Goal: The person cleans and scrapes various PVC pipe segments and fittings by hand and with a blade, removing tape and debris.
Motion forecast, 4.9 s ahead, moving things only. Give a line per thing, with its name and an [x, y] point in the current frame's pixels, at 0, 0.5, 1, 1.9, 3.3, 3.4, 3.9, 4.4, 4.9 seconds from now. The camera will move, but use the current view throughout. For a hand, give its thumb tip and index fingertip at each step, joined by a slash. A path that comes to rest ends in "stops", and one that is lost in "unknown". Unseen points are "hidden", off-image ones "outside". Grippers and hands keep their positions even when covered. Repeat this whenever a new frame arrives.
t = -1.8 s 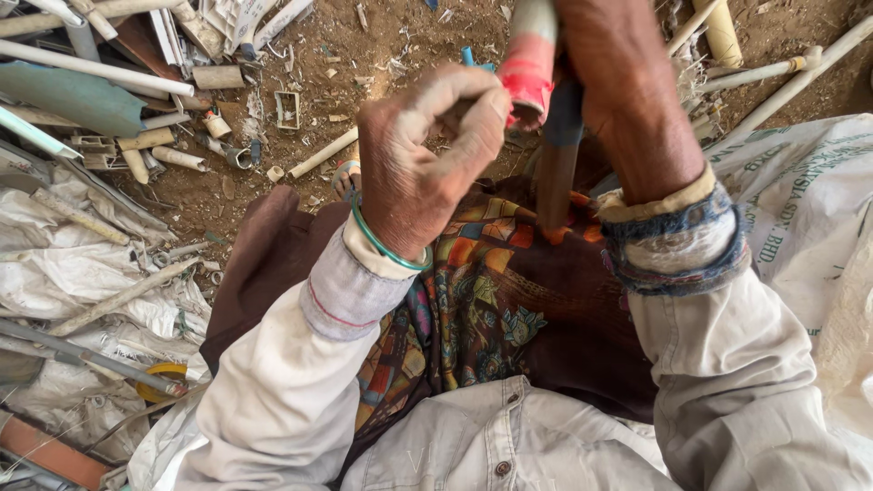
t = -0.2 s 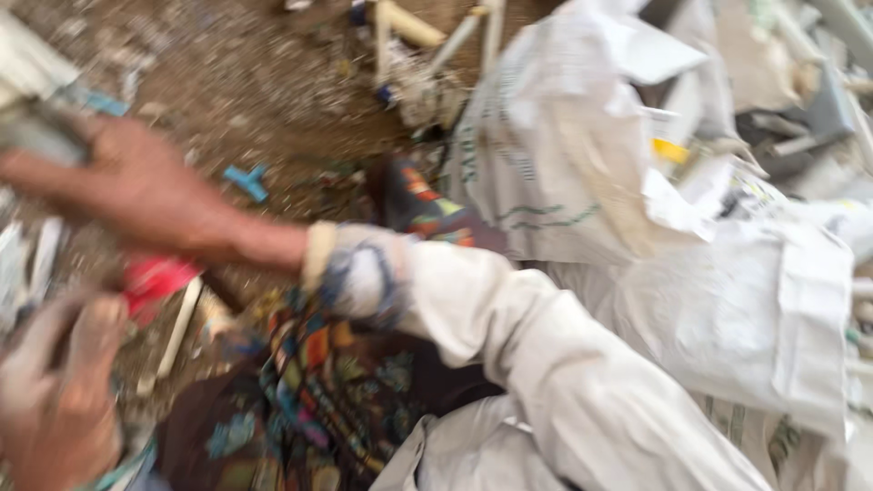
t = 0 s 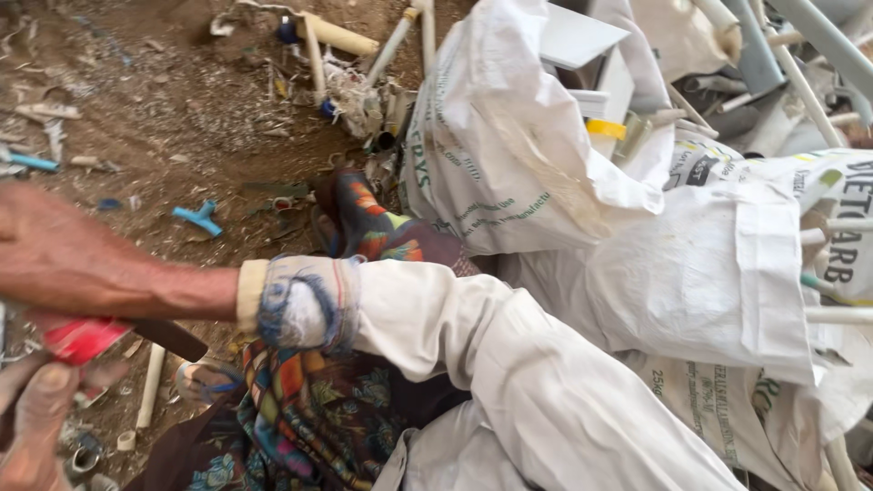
grey PVC pipe with red-taped end and elbow: [75, 334] [62, 327] [33, 270] [63, 250] outside outside outside [57, 136] [25, 195]
red metal blade with blue tape wrap: [164, 336] outside [106, 292] [64, 191] [52, 246] [52, 253] [55, 276] [133, 180] [120, 225]
strip of red tape: [85, 338] [71, 332] [67, 312] [72, 324] [28, 309] [12, 314] outside [80, 172] [41, 225]
left hand: [53, 369]/[79, 369] [69, 394]/[63, 387] [53, 330]/[38, 329] outside/[35, 300] outside outside outside outside [84, 274]/outside
right hand: outside outside/[38, 261] outside outside/[30, 221] outside/[4, 247] outside outside/[8, 265] [22, 93]/[49, 130] [1, 160]/[23, 176]

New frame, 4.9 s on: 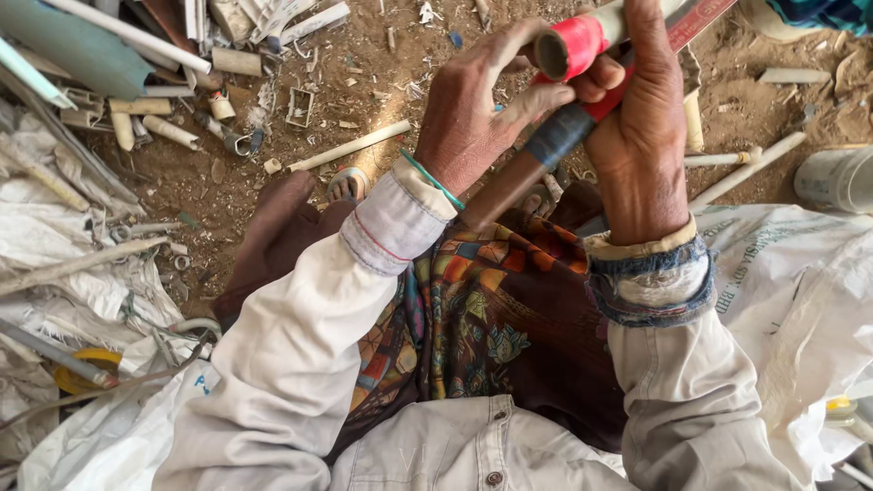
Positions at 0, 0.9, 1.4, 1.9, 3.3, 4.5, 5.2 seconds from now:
grey PVC pipe with red-taped end and elbow: [610, 23] [533, 14] [596, 43] [623, 33] [646, 40] [642, 48] [688, 71]
red metal blade with blue tape wrap: [607, 95] [601, 104] [615, 103] [610, 106] [593, 115] [635, 98] [594, 107]
strip of red tape: [580, 44] [524, 98] [538, 116] [540, 60] [516, 60] [580, 48] [555, 50]
left hand: [573, 99]/[547, 23] [501, 28]/[520, 39] [537, 53]/[549, 77] [569, 83]/[522, 61] [505, 56]/[505, 45] [563, 77]/[555, 20] [512, 62]/[540, 20]
right hand: [657, 0]/[622, 13] [642, 11]/[610, 21] [646, 16]/[628, 27] [652, 22]/[642, 43] [625, 32]/[631, 35] [732, 12]/[707, 61] [656, 44]/[645, 81]

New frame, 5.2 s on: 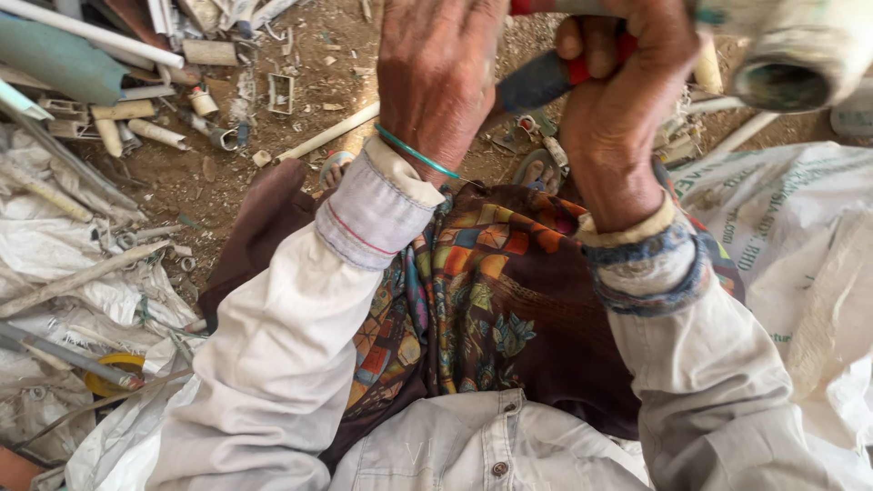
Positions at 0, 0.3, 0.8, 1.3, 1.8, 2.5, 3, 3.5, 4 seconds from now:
grey PVC pipe with red-taped end and elbow: [682, 11] [669, 25] [569, 1] [568, 32] [611, 26] [615, 39] hidden hidden hidden
red metal blade with blue tape wrap: [576, 68] [567, 73] [576, 80] [548, 136] [549, 132] [551, 125] hidden hidden hidden
strip of red tape: [521, 7] [515, 9] [505, 15] [463, 31] [424, 46] stops
left hand: [477, 27]/outside [489, 13]/[484, 14] [536, 31]/outside [546, 60]/[568, 56] [562, 115]/[572, 86] [587, 152]/[569, 81] [593, 179]/[570, 64] [572, 155]/[585, 80] [534, 166]/[584, 114]
right hand: outside/[631, 29] outside/[611, 33] outside/[615, 11] outside [628, 52]/outside [582, 48]/outside unknown

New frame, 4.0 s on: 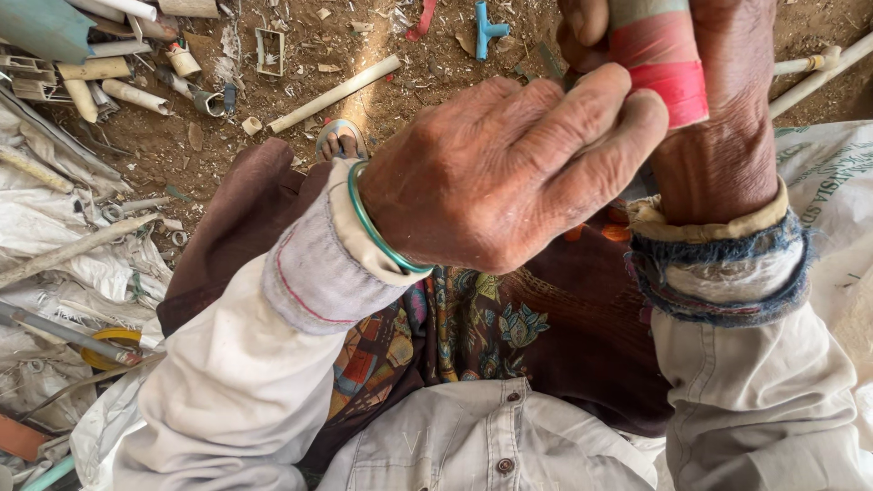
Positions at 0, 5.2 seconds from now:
left hand: [553, 160]/[621, 102] [551, 80]/[576, 37]

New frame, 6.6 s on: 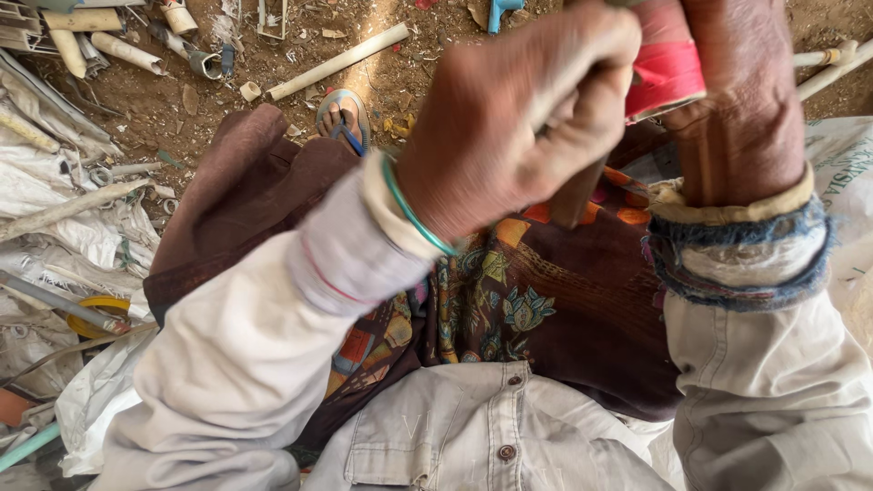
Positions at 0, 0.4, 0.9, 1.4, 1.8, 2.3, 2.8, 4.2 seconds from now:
grey PVC pipe with red-taped end and elbow: hidden [664, 37] outside outside outside outside outside outside
red metal blade with blue tape wrap: hidden [584, 133] [586, 141] outside outside outside outside outside
left hand: [611, 70]/[621, 55] [611, 94]/[641, 28] [596, 87]/[621, 28] outside outside outside outside outside

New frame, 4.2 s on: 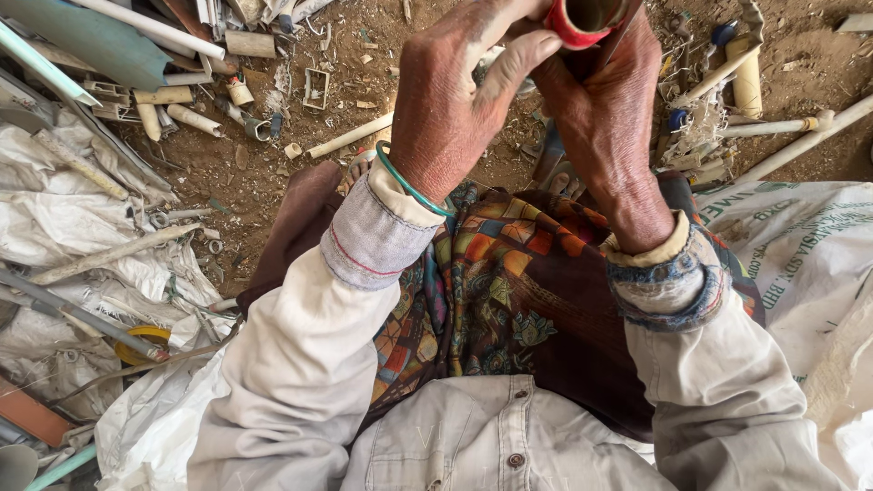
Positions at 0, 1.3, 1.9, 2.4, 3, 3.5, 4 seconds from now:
grey PVC pipe with red-taped end and elbow: [576, 44] [545, 50] [551, 54] [539, 43] [504, 103] [499, 108] [535, 78]
red metal blade with blue tape wrap: [614, 44] [590, 43] [586, 46] [574, 46] [541, 104] [545, 128] [557, 115]
left hand: [555, 38]/outside [542, 34]/outside [525, 45]/[519, 29] [510, 34]/[494, 56] unknown
right hand: [530, 41]/[551, 15] [512, 37]/[533, 15] [514, 50]/[533, 20] [502, 54]/[523, 17] [498, 49]/[502, 58] [505, 60]/[506, 62] [510, 71]/[513, 56]

